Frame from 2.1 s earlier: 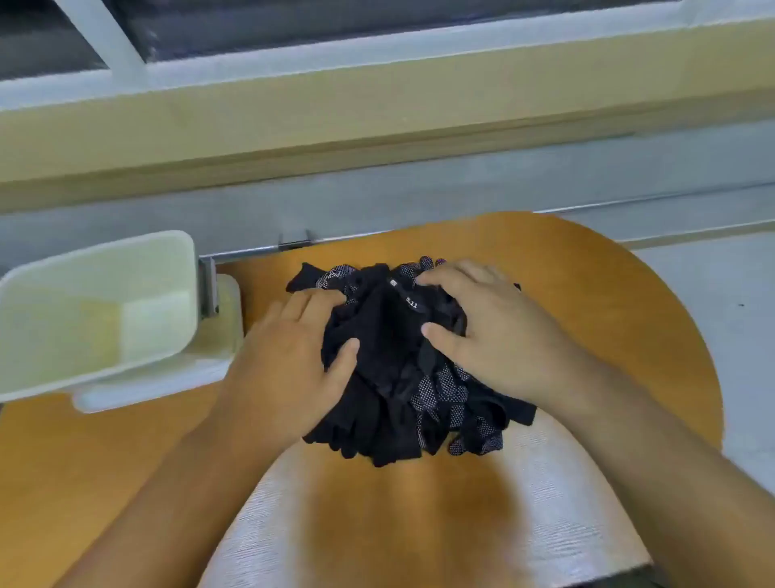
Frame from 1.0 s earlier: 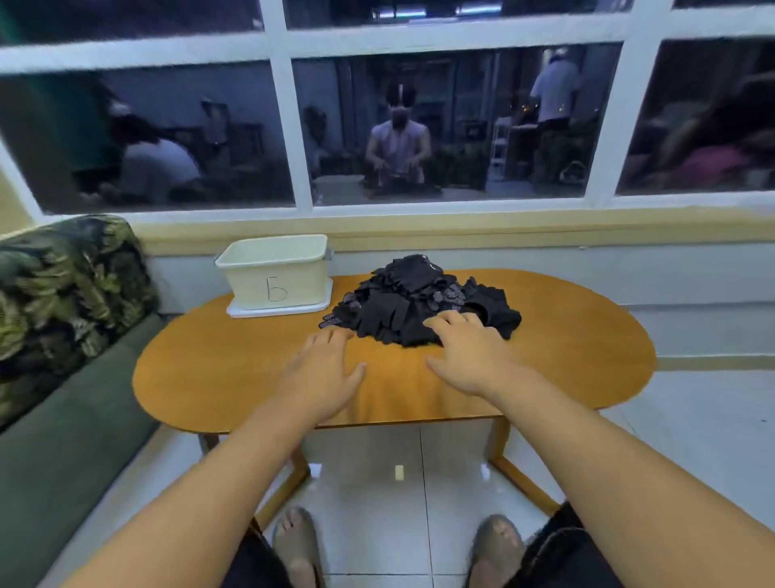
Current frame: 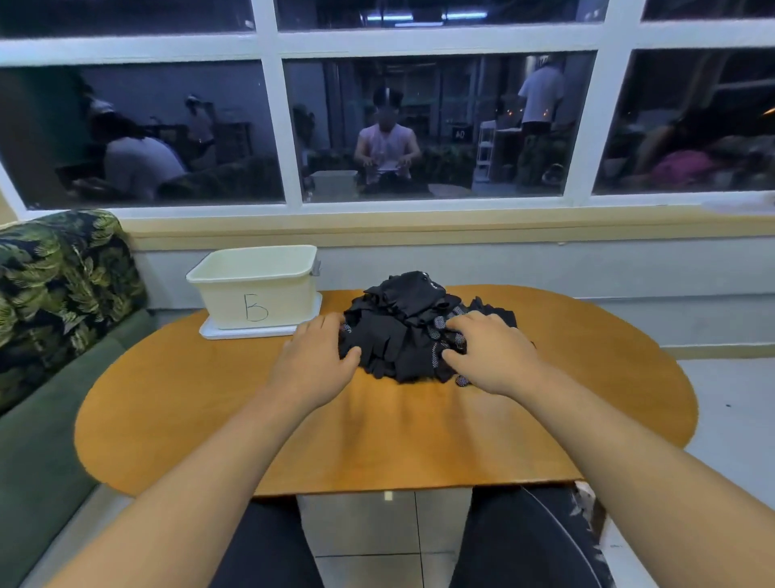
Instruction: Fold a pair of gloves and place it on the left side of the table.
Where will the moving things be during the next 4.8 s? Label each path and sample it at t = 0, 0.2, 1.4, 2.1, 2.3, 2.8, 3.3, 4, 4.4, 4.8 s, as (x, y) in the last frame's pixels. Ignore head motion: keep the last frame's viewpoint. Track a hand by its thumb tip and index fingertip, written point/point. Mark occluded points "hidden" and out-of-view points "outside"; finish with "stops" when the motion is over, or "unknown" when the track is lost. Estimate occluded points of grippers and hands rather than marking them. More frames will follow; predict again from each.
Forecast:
black fingerless glove: (408, 292) (408, 292) (400, 370) (399, 496) (412, 506) (407, 513) stops
plain black glove: hidden hidden hidden hidden hidden hidden (450, 362) (435, 443) outside outside
left hand: (356, 343)/(343, 315) (365, 347)/(351, 321) (379, 372)/(376, 351) (354, 440)/(360, 442) (403, 487)/(398, 490) (420, 496)/(415, 449) (417, 492)/(412, 447) (375, 452)/(371, 427) (391, 463)/(337, 393) (366, 449)/(371, 417)
right hand: (447, 347)/(448, 320) (452, 349)/(452, 325) (418, 338)/(409, 357) (429, 464)/(433, 434) (441, 457)/(428, 438) (471, 378)/(468, 360) (462, 301)/(463, 308) (451, 339)/(445, 354) (391, 422)/(376, 423) (469, 406)/(424, 371)

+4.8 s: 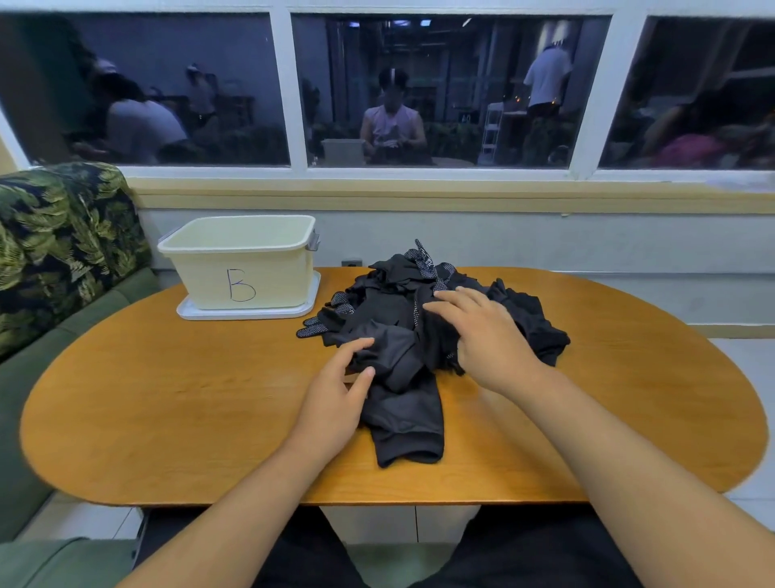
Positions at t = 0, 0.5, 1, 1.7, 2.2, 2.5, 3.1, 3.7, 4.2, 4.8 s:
black fingerless glove with 5.11 logo: hidden hidden hidden (535, 317) (543, 290) (515, 303) (489, 321) (418, 335) (439, 342) (415, 335)
plain black glove: (387, 352) (381, 339) (363, 268) (372, 290) stops
black glove with white grip dots: hidden hidden hidden (509, 328) (493, 312) (455, 323) (346, 300) (317, 326) stops
black glove with white grip dots: hidden (441, 296) (430, 247) (417, 294) stops
left hand: (371, 368)/(376, 337) (339, 352)/(349, 337) (361, 291)/(339, 262) (389, 396)/(384, 366) (391, 395)/(387, 356) (463, 329)/(423, 245) (344, 314)/(316, 284) (424, 314)/(428, 294) (423, 356)/(421, 335) (361, 387)/(359, 376)
right hand: (471, 335)/(428, 302) (453, 303)/(445, 300) (468, 249)/(452, 208) (540, 293)/(542, 299) (542, 244)/(521, 235) (504, 249)/(485, 248) (538, 295)/(497, 264) (459, 318)/(428, 283) (438, 295)/(441, 293) (423, 308)/(414, 285)

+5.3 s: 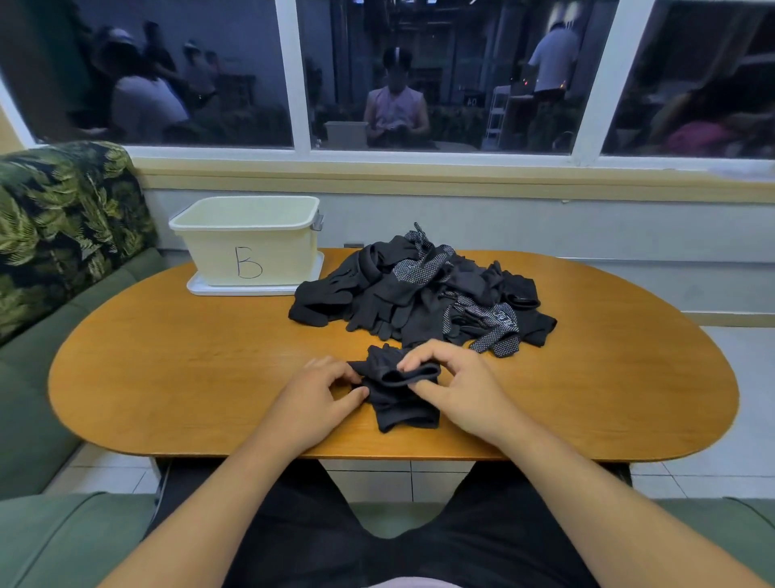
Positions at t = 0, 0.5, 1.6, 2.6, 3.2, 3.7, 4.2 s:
black fingerless glove: (403, 411) (403, 411) (404, 423) (405, 426) (391, 407) (287, 350) (140, 373)
black fingerless glove with 5.11 logo: (394, 370) (396, 376) (400, 380) (404, 383) (390, 348) (295, 322) (149, 346)
left hand: (366, 388)/(361, 384) (355, 386)/(353, 364) (379, 393)/(383, 387) (396, 340)/(378, 353) (374, 315)/(356, 312) (283, 341)/(243, 298) (129, 345)/(110, 327)
right hand: (415, 382)/(409, 370) (420, 405)/(387, 387) (421, 381)/(410, 369) (411, 402)/(405, 353) (391, 367)/(402, 300) (309, 338)/(311, 272) (165, 360)/(171, 308)

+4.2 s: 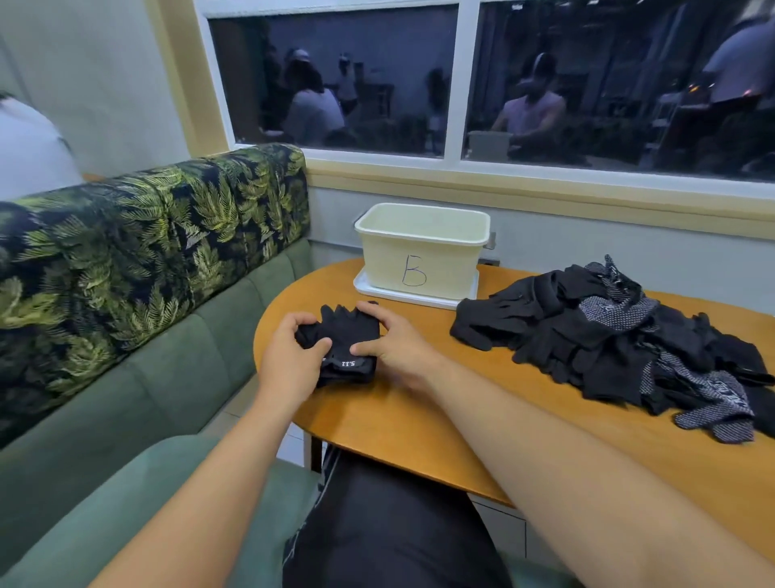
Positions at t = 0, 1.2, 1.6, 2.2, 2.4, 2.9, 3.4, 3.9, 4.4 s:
black fingerless glove: (345, 369) (308, 311) (287, 316) (313, 326) stops
black fingerless glove with 5.11 logo: (343, 341) (309, 304) (295, 306) (314, 310) stops
black glove with white grip dots: (490, 319) (490, 319) (490, 319) (490, 319) (490, 319) (517, 312) (525, 377) (517, 404) (509, 397)
left hand: (326, 336)/(315, 317) (334, 311)/(327, 294) (358, 307)/(345, 300) (445, 318)/(438, 301) (450, 320)/(451, 300) (496, 299)/(496, 306) (509, 315)/(521, 323) (477, 402)/(501, 382) (467, 365)/(466, 348)
right hand: (351, 356)/(357, 307) (410, 354)/(392, 341) (421, 348)/(399, 333) (522, 359)/(499, 340) (555, 375)/(529, 360) (574, 371)/(554, 358) (543, 377)/(554, 334) (550, 379)/(552, 353) (533, 364)/(534, 357)

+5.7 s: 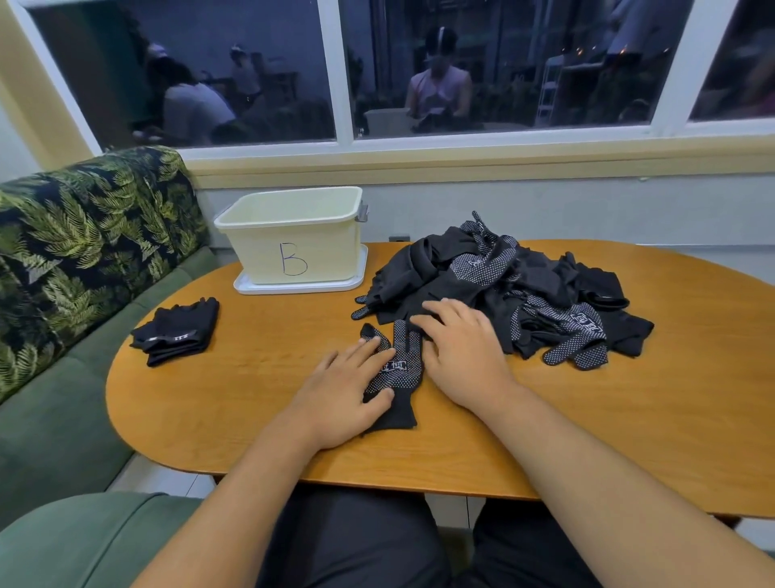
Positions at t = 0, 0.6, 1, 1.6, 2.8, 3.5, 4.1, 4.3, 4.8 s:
black glove with white grip dots: (394, 376) (386, 427) stops
black glove with white grip dots: (477, 270) (477, 270) (495, 255) (446, 251) (368, 272) (382, 362) stops
left hand: (392, 386)/(394, 344) (373, 331)/(367, 317) (383, 324)/(388, 311) (416, 369)/(404, 330) (328, 331)/(325, 328) (361, 390)/(339, 344) (359, 389)/(342, 343) (350, 396)/(336, 352) (358, 403)/(359, 369)
right hand: (429, 340)/(416, 319) (434, 327)/(427, 310) (477, 287)/(457, 269) (426, 241)/(440, 228) (374, 246)/(367, 235) (397, 404)/(368, 383) (404, 389)/(376, 381) (401, 393)/(377, 384) (398, 400)/(373, 386)

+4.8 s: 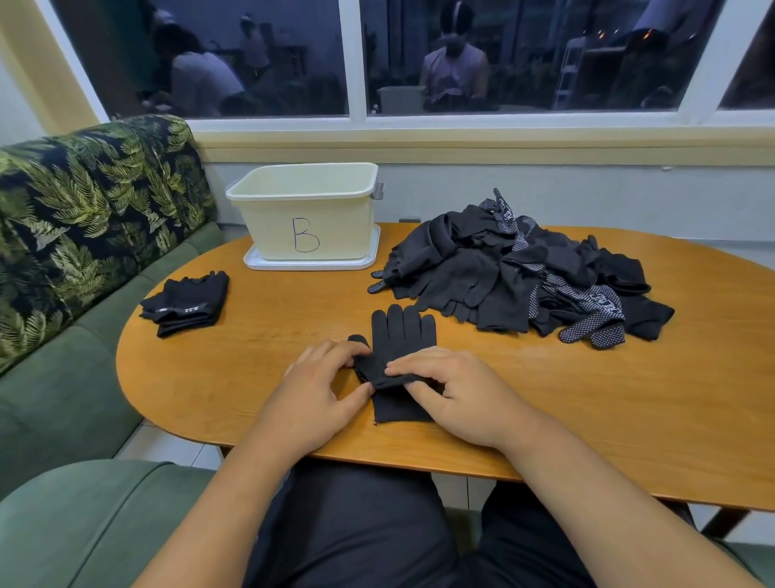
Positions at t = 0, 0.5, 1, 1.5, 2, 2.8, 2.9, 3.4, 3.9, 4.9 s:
black glove with white grip dots: (398, 406) (398, 406) (398, 406) (396, 395) (398, 395) (406, 392) (406, 392) (406, 392) (404, 391) (410, 379)
black glove with white grip dots: (398, 347) (402, 354) (400, 359) (399, 357) (399, 359) (403, 372) (403, 372) (403, 372) (406, 367) (411, 364)
left hand: (370, 383)/(372, 348) (378, 379)/(388, 363) (369, 375)/(371, 361) (383, 412)/(382, 373) (385, 413)/(382, 383) (403, 398)/(391, 367) (401, 395)/(391, 367) (412, 363)/(400, 321) (388, 374)/(399, 367) (403, 392)/(400, 389)
right hand: (412, 381)/(387, 367) (404, 367)/(388, 371) (402, 386)/(387, 371) (405, 405)/(393, 392) (403, 402)/(394, 396) (394, 346)/(382, 313) (402, 333)/(390, 303) (419, 371)/(417, 329) (428, 381)/(417, 374) (444, 371)/(444, 376)

